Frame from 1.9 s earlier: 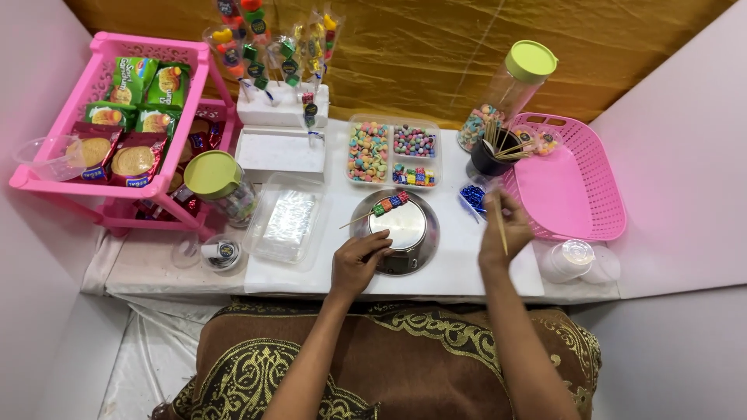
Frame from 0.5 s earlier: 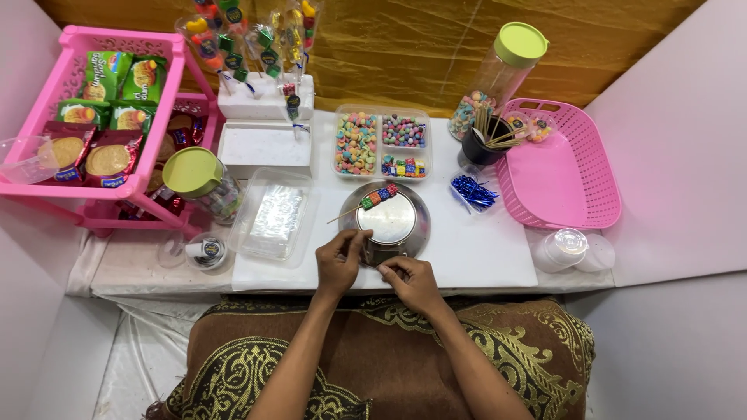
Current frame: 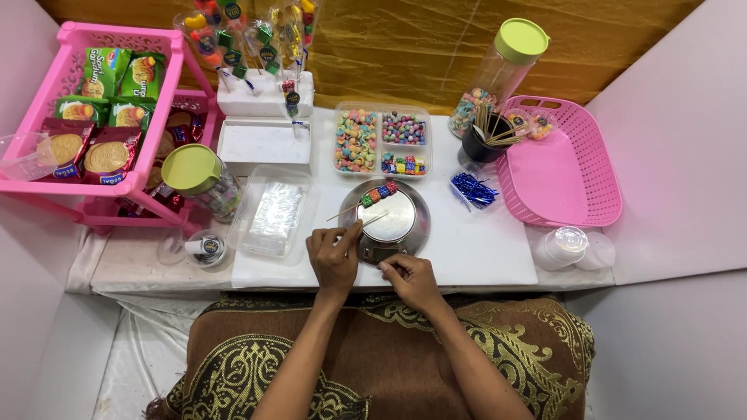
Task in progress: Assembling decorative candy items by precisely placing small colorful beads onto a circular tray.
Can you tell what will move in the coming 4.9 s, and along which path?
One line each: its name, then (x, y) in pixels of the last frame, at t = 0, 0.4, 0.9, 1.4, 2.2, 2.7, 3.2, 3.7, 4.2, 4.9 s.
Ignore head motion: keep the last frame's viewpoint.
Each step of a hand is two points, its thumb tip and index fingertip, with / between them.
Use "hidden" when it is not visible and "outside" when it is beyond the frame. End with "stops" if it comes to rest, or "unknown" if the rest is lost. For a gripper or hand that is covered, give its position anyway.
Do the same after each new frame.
right hand: (380, 263)/(379, 269) (380, 263)/(379, 269) (381, 263)/(380, 269) (381, 263)/(379, 269) (381, 263)/(379, 269) (381, 263)/(378, 269) (382, 262)/(379, 269) (386, 261)/(380, 266) (431, 202)/(423, 198) (397, 167)/(394, 167)

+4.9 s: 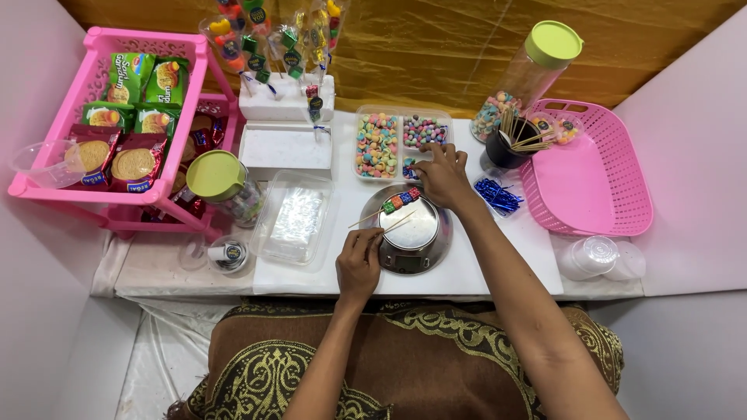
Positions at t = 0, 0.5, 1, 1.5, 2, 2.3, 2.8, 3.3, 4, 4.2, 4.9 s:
blue cube bead: hidden hidden (431, 181) (425, 222) (429, 220) (426, 217) (426, 218) (426, 218) (425, 218) (423, 219) (420, 222)
right hand: (419, 172)/(415, 171) (415, 175)/(414, 172) (436, 187)/(430, 174) (423, 229)/(423, 220) (425, 224)/(425, 219) (427, 224)/(428, 216) (428, 223)/(429, 217) (428, 222)/(429, 216) (426, 224)/(428, 218) (424, 225)/(427, 220) (421, 227)/(422, 223)

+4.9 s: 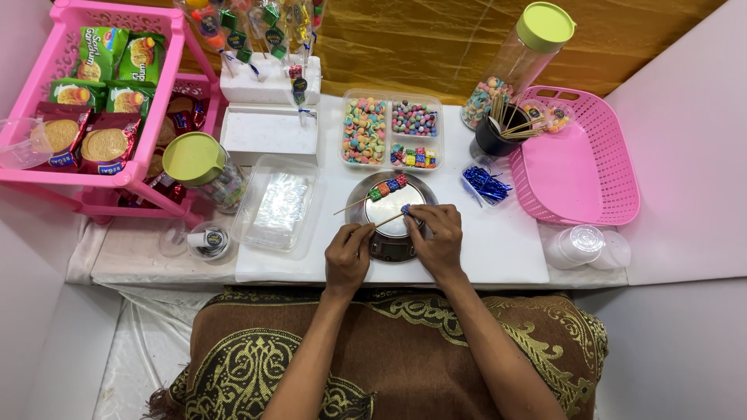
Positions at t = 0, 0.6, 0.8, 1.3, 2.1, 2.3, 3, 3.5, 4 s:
blue cube bead: (406, 210) (403, 211) (403, 212) (406, 218) (407, 221) (404, 222) (394, 225) (392, 224) (381, 216)
right hand: (407, 215)/(408, 211) (406, 219)/(405, 215) (406, 218)/(405, 214) (410, 219)/(409, 208) (411, 225)/(411, 214) (408, 226)/(408, 215) (397, 232)/(397, 218) (396, 232)/(396, 218) (396, 231)/(409, 194)

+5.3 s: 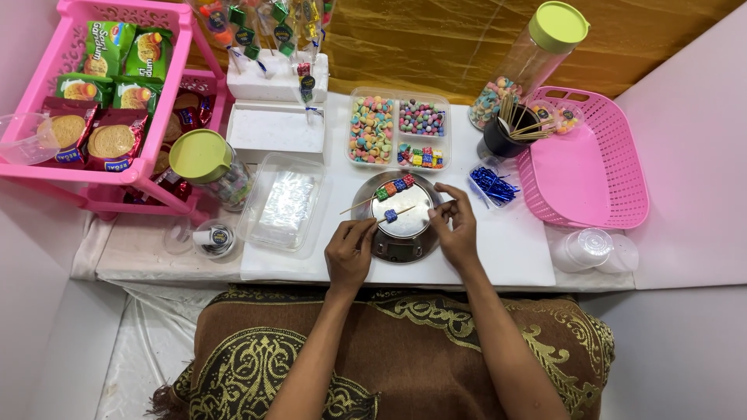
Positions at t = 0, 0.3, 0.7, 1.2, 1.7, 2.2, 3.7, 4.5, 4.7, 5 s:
orange cube bead: hidden hidden hidden hidden (433, 163) (422, 193) (421, 203) (420, 204) (417, 204) (413, 205)
right hand: (431, 211)/(439, 188) (440, 176)/(437, 166) (432, 163)/(428, 162) (435, 164)/(425, 165) (435, 166)/(431, 160) (416, 197)/(421, 185) (426, 205)/(422, 198) (422, 208)/(421, 199) (421, 208)/(420, 199) (416, 211)/(415, 202)

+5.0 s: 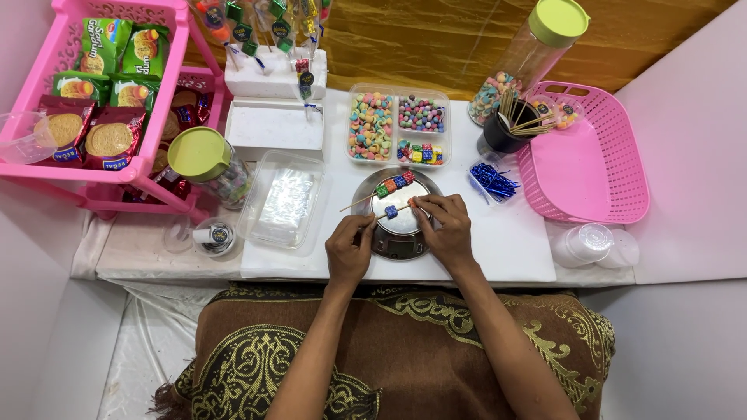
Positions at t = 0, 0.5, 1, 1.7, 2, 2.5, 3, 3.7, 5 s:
orange cube bead: (412, 202) (409, 204) (405, 208) (400, 213) (398, 212) (394, 209) stops
right hand: (416, 208)/(414, 199) (412, 209)/(410, 203) (408, 213)/(407, 208) (402, 218)/(400, 215) (399, 218)/(398, 214) (402, 217)/(412, 195) (401, 218)/(418, 192) (403, 217)/(420, 190) (438, 176)/(437, 167)

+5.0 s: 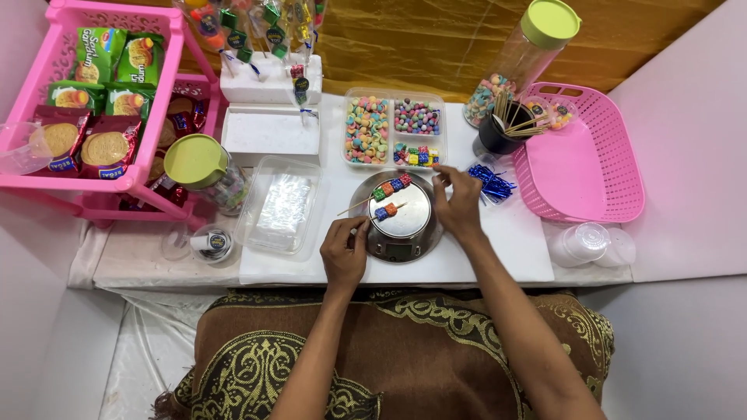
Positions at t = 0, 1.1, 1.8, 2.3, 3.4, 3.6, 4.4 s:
yellow cube bead: (424, 159) hidden (425, 191) (421, 204) (415, 205) stops
right hand: (434, 178)/(433, 169) (424, 161)/(418, 154) (427, 195)/(426, 180) (429, 202)/(428, 190) (418, 210)/(418, 202) stops

